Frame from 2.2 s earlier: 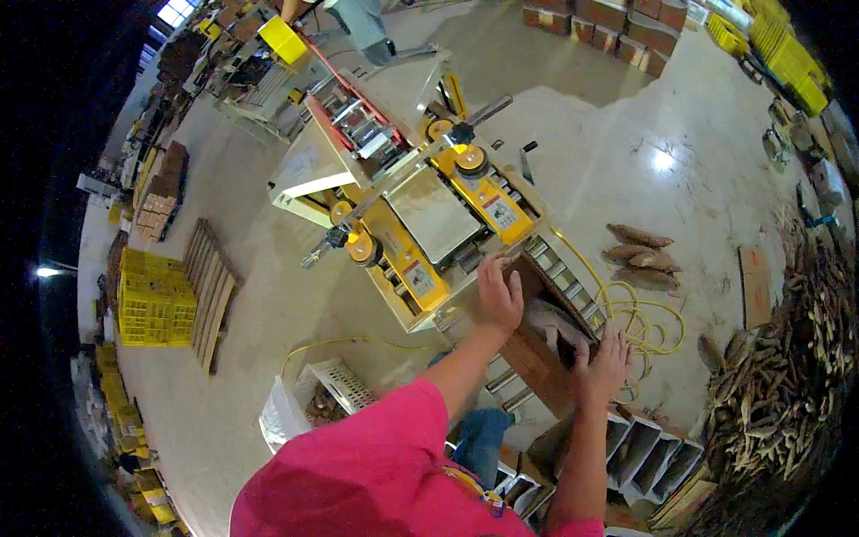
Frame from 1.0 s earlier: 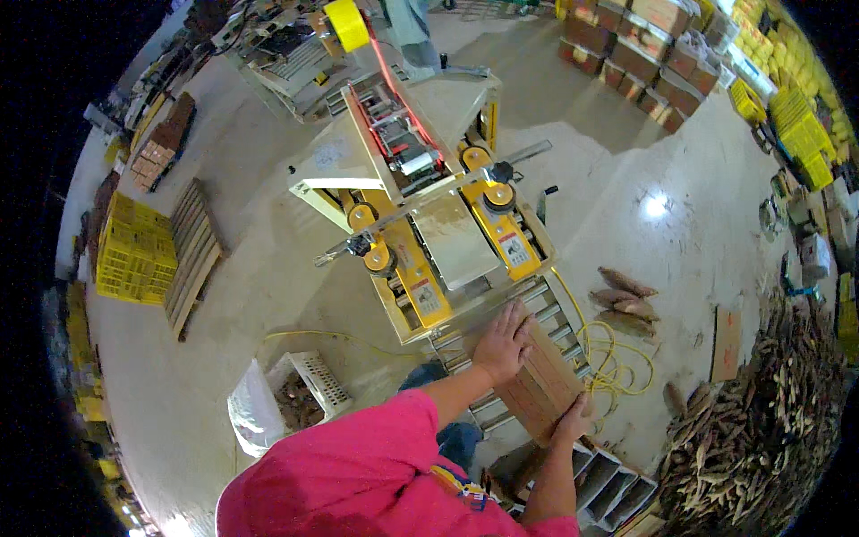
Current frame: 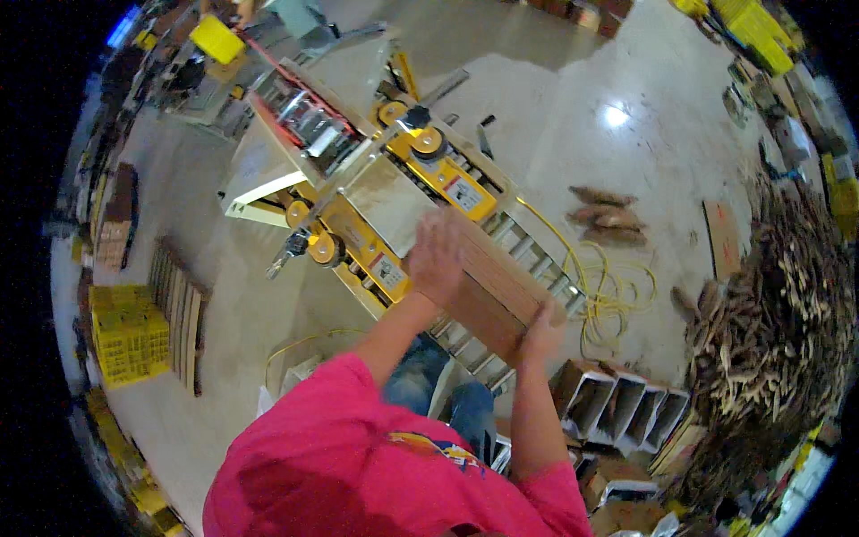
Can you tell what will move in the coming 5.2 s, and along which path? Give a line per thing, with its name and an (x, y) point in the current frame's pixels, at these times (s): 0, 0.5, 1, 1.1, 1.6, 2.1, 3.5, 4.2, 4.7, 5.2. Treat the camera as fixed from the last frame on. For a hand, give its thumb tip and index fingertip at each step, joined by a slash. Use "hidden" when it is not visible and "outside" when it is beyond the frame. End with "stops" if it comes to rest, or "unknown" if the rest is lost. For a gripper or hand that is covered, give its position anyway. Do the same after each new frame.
cardboard box with white liner: (490, 286) (425, 243) hidden hidden hidden hidden hidden hidden hidden hidden
cardboard box with white liner: hidden (492, 494) (492, 494) (492, 494) (492, 494) (492, 494) (471, 448) (455, 451) (490, 462) (509, 385)
cardboard box with white liner: hidden (459, 491) (459, 491) (459, 491) (459, 491) (459, 491) (427, 426) (399, 425) (401, 449) (407, 408)
left hand: (460, 248)/(453, 220) (430, 221)/(415, 189) (435, 195)/(428, 168) (460, 204)/(458, 179) (553, 382)/(557, 376) (467, 407)/(470, 403) (456, 461)/(450, 459) (441, 472)/(433, 470) (445, 504)/(442, 503) (473, 447)/(472, 446)
right hand: (547, 300)/(557, 311) (443, 329)/(432, 338) (462, 488)/(460, 489) (453, 499)/(449, 497) (395, 455)/(396, 452) (405, 469)/(402, 463) (458, 476)/(456, 470) (448, 488)/(447, 483) (496, 508)/(501, 498) (535, 431)/(530, 419)

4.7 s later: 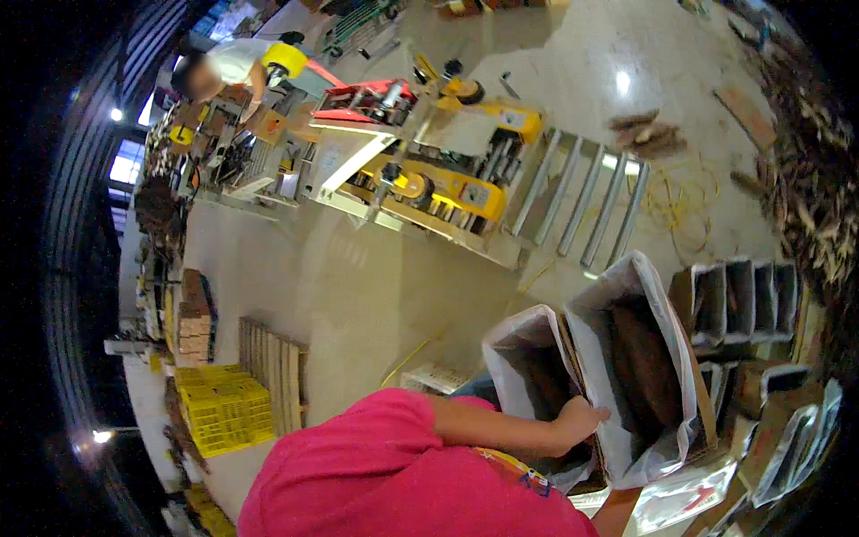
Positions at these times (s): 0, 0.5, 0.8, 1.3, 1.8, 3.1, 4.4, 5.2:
cardboard box with white liner: (639, 369) (622, 249) (576, 183) (583, 163) (580, 153) (590, 175) (587, 166) (590, 182)
cardboard box with white liner: (540, 383) (533, 305) (531, 265) (561, 256) stops
left hand: (608, 414)/(603, 421) (614, 291)/(613, 298) (588, 210)/(589, 222) (498, 153)/(488, 155) (506, 144)/(497, 151) (537, 163)/(532, 159) (527, 150)/(511, 129) (559, 165)/(552, 151)
right hand: (665, 420)/(664, 413) (668, 293)/(659, 293) (634, 234)/(621, 238) (658, 233)/(656, 236) (630, 179)/(626, 180) (668, 188)/(676, 190) (639, 201)/(647, 209) (631, 191)/(659, 182)

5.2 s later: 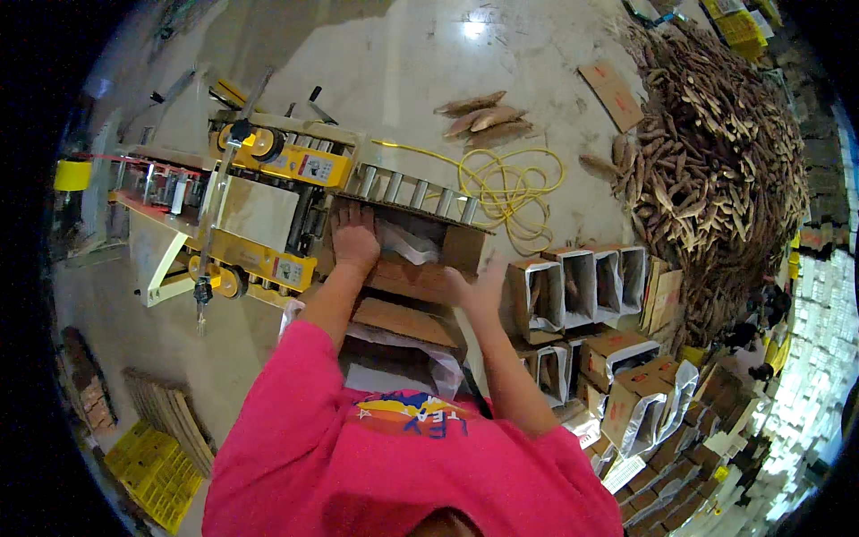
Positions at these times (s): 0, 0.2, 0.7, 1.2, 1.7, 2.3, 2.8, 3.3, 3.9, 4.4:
cardboard box with white liner: (407, 251) (408, 247) (405, 247) (400, 248) (391, 246) (311, 213) hidden hidden hidden hidden
cardboard box with white liner: (396, 349) (396, 349) (396, 349) (396, 349) (396, 349) (396, 349) (387, 323) (410, 317) (402, 271) (394, 260)
left hand: (373, 229)/(365, 209) (400, 230)/(402, 200) (413, 232)/(420, 208) (414, 250)/(421, 220) (382, 255)/(381, 219) (290, 305)/(272, 288) (300, 302)/(293, 284) (303, 283)/(300, 266) (309, 270)/(307, 266) (354, 258)/(353, 254)
right hand: (451, 270)/(485, 251) (442, 264)/(480, 244) (440, 264)/(478, 246) (458, 249)/(481, 243) (463, 247)/(476, 244) (475, 284)/(470, 284) (450, 293)/(429, 293) (492, 279)/(471, 277) (470, 309)/(475, 302) (445, 264)/(454, 261)

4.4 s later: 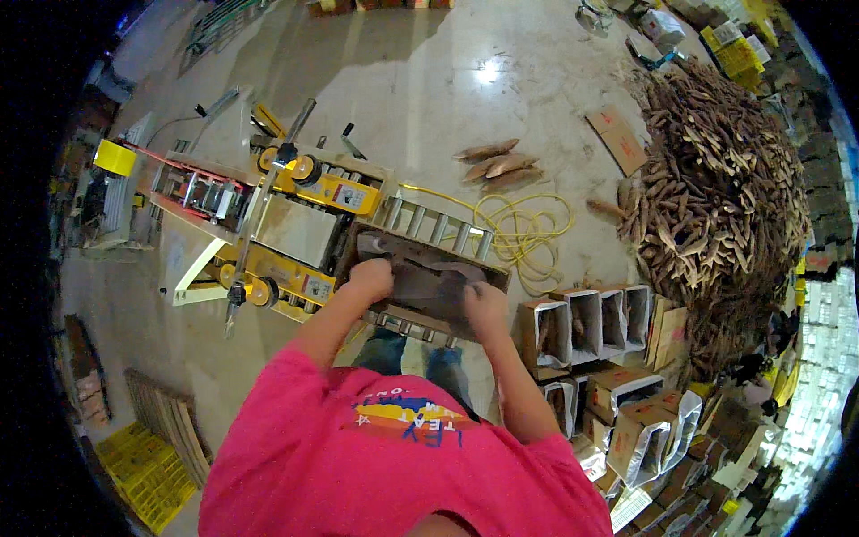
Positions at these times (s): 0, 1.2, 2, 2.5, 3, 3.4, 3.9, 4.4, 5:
cardboard box with white liner: (424, 282) (430, 262) (433, 273) (419, 273) (431, 264) (388, 253) (345, 232) hidden hidden
left hand: (385, 278)/(383, 275) (401, 251)/(389, 249) (406, 226)/(402, 201) (416, 287)/(404, 252) (414, 279)/(408, 245) (355, 238)/(333, 209) (341, 229)/(328, 203) (336, 201)/(320, 181) (509, 297)/(504, 287)
right hand: (470, 290)/(477, 289) (445, 274)/(460, 279) (433, 314)/(446, 269) (474, 307)/(479, 278) (492, 276)/(508, 271) (456, 268)/(470, 263) (351, 265)/(342, 267) (516, 475)/(513, 477) (496, 499)/(495, 495)

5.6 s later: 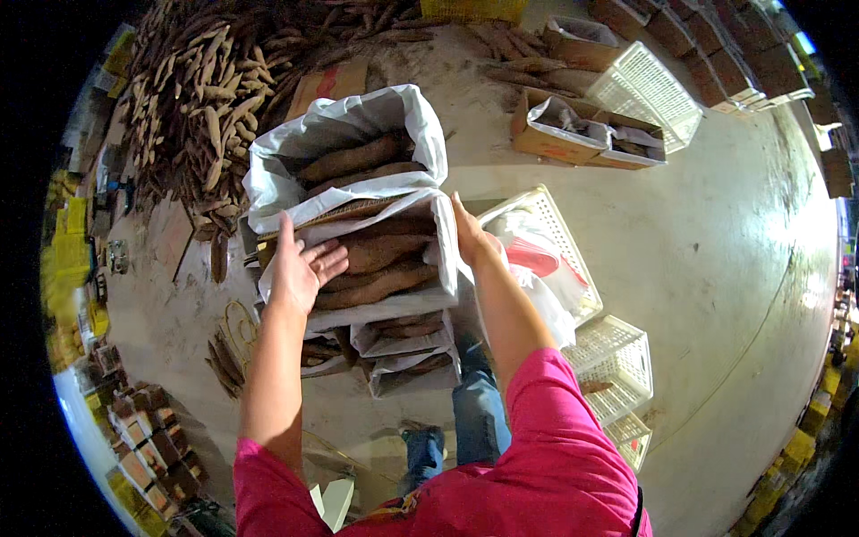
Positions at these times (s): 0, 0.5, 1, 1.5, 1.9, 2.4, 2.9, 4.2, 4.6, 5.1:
cardboard box with white liner: (349, 152) (350, 171) (300, 377) (263, 511) (255, 513) (250, 513) (248, 507) (243, 520) (245, 513) (244, 520)
cardboard box with white liner: (369, 262) (376, 283) (382, 458) outside (305, 526) (300, 532) stops
left hand: (287, 213)/(312, 238) (315, 220)/(328, 215) (312, 446)/(307, 423) (290, 533)/(289, 526) (272, 520)/(276, 513) (267, 533)/(280, 531) (250, 510)/(250, 507) (268, 516)/(267, 513) (267, 515)/(268, 514) (259, 514)/(257, 516)
right hand: (455, 194)/(433, 204) (449, 159)/(424, 169) (491, 322)/(466, 318) (288, 454)/(295, 452) (258, 468)/(267, 468) (229, 452)/(235, 442) (222, 460)/(223, 456) (242, 494)/(234, 485) (270, 502)/(267, 493) (241, 493)/(224, 486)

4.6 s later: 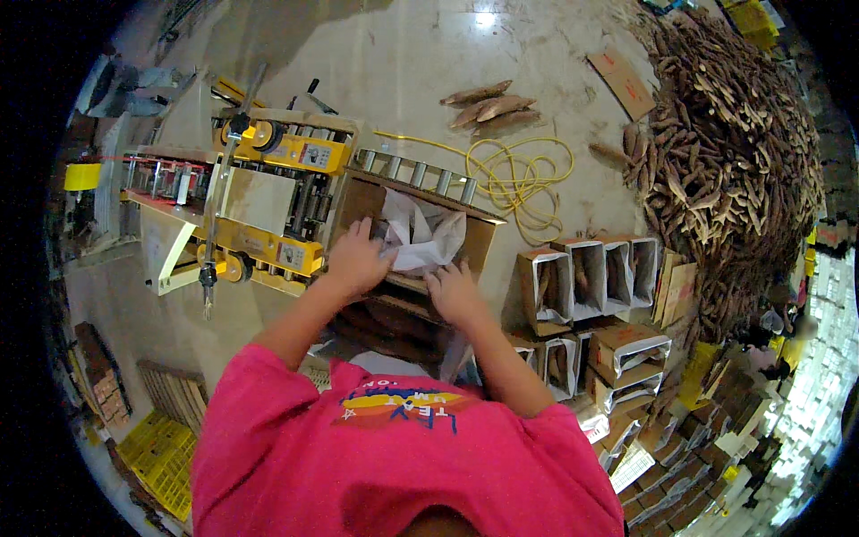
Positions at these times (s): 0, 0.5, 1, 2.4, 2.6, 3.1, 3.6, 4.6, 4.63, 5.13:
cardboard box with white liner: (416, 231) (412, 236) (398, 231) hidden hidden hidden hidden hidden hidden hidden
cardboard box with white liner: (393, 329) (393, 329) (393, 329) (402, 284) (400, 254) (405, 242) (403, 233) (395, 226) (395, 227) (402, 224)
left hand: (390, 252)/(374, 238) (352, 197)/(340, 187) (301, 186)/(275, 176) (306, 238)/(301, 223) (312, 213)/(306, 205) (321, 255)/(315, 250) (393, 232)/(387, 226) (341, 194)/(333, 191) (337, 193)/(328, 191) (392, 208)/(378, 180)
right hand: (435, 278)/(441, 265) (462, 235)/(479, 203) (456, 256)/(455, 229) (477, 267)/(465, 263) (470, 232)/(459, 229) (468, 290)/(475, 283) (435, 241)/(444, 229) (447, 241)/(465, 207) (444, 250)/(460, 216) (406, 226)/(417, 192)

